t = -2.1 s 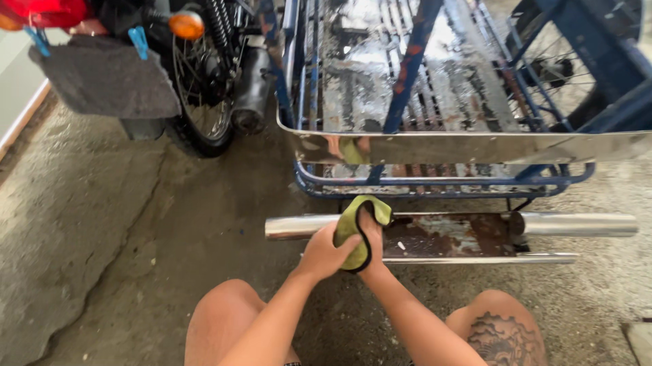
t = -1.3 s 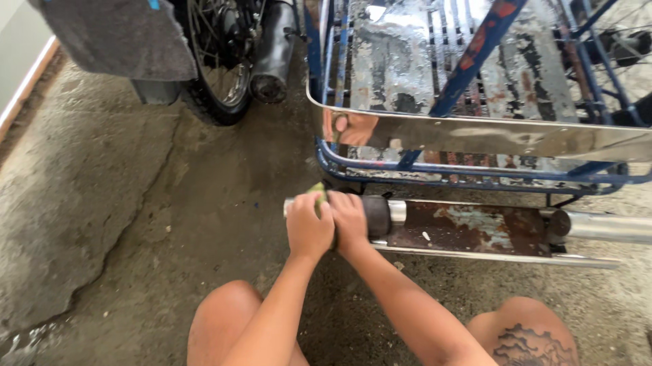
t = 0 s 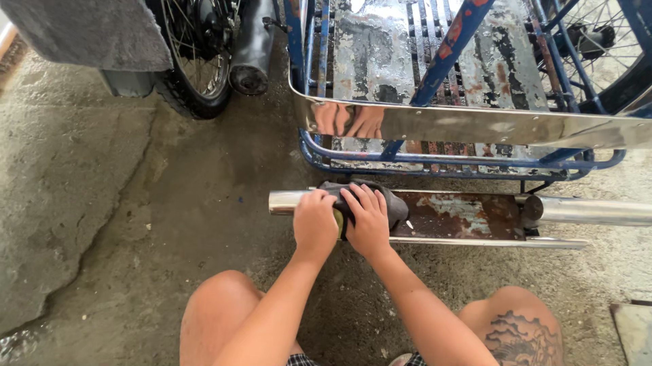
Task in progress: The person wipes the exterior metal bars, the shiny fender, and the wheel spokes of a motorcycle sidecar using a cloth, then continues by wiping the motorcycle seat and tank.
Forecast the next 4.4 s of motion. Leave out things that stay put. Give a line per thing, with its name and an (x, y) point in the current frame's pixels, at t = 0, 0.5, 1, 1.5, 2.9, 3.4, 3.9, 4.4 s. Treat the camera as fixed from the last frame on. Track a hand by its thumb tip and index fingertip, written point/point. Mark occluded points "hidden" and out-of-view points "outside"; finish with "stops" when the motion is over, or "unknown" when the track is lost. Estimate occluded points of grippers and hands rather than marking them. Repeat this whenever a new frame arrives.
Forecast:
green and dark gray cloth: (363, 207) (358, 233) (378, 238) (454, 235) (569, 191) (626, 197) (605, 190) (581, 148)
left hand: (332, 209)/(334, 197) (323, 239)/(315, 231) (353, 253)/(347, 224) (414, 204)/(413, 189) (388, 165)/(382, 161) (393, 167)/(390, 163) (452, 177)/(452, 164) (435, 166)/(432, 150)
right hand: (346, 213)/(344, 191) (330, 242)/(330, 232) (356, 253)/(359, 232) (441, 247)/(449, 234) (559, 183)/(559, 179) (599, 185)/(606, 180) (607, 181)/(606, 180) (566, 149)/(562, 142)

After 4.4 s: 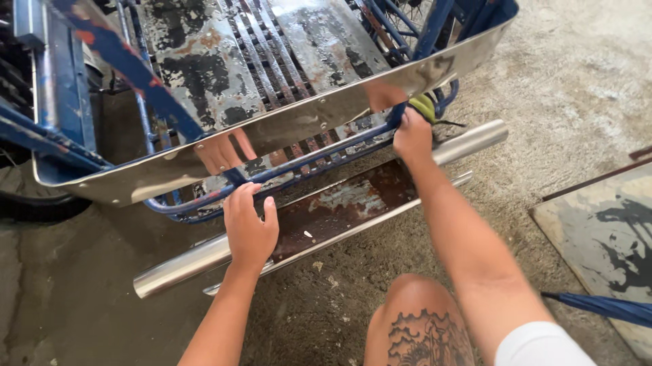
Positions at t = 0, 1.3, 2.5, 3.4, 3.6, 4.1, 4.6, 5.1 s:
green and dark gray cloth: (418, 109) (213, 205) hidden hidden hidden hidden hidden hidden
left hand: (268, 199)/(256, 186) (199, 227)/(190, 197) unknown
right hand: (406, 115)/(403, 109) (224, 190)/(222, 181) unknown

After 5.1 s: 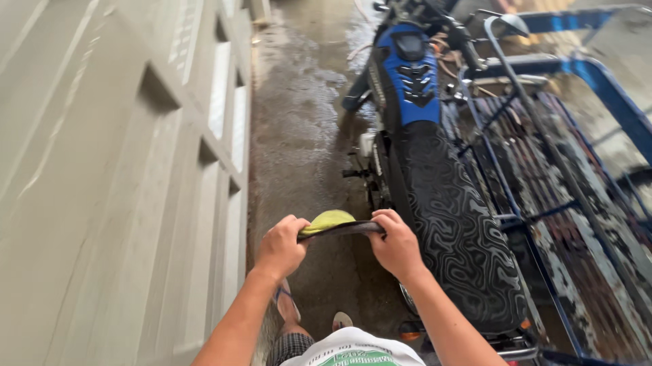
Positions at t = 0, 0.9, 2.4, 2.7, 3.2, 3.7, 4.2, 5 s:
green and dark gray cloth: (335, 225) (385, 212) (455, 173) (445, 190) (425, 174) (403, 148) (381, 165) (382, 183)
left hand: (313, 236)/(309, 228) (367, 174)/(368, 174) (446, 131)/(447, 130) (429, 181)/(423, 169) (420, 184)/(414, 188) (390, 137)/(400, 140) (389, 166)/(382, 175) (393, 189)/(387, 195)
right hand: (369, 228)/(372, 221) (441, 222)/(438, 219) (513, 192)/(512, 195) (486, 199)/(488, 198) (427, 181)/(422, 177) (463, 155)/(466, 150) (442, 151)/(451, 141) (439, 146)/(448, 136)

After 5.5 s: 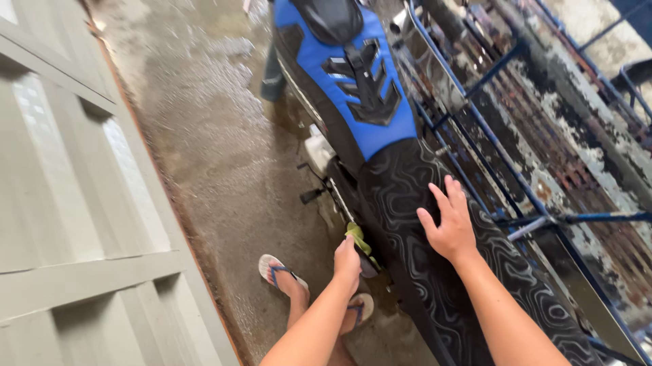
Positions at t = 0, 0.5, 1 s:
green and dark gray cloth: (358, 240) (332, 188) (232, 97)
left hand: (349, 237)/(362, 240) (314, 176)/(334, 179) (191, 84)/(211, 82)
right hand: (422, 211)/(433, 187) (347, 211)/(368, 167) (265, 108)/(267, 93)

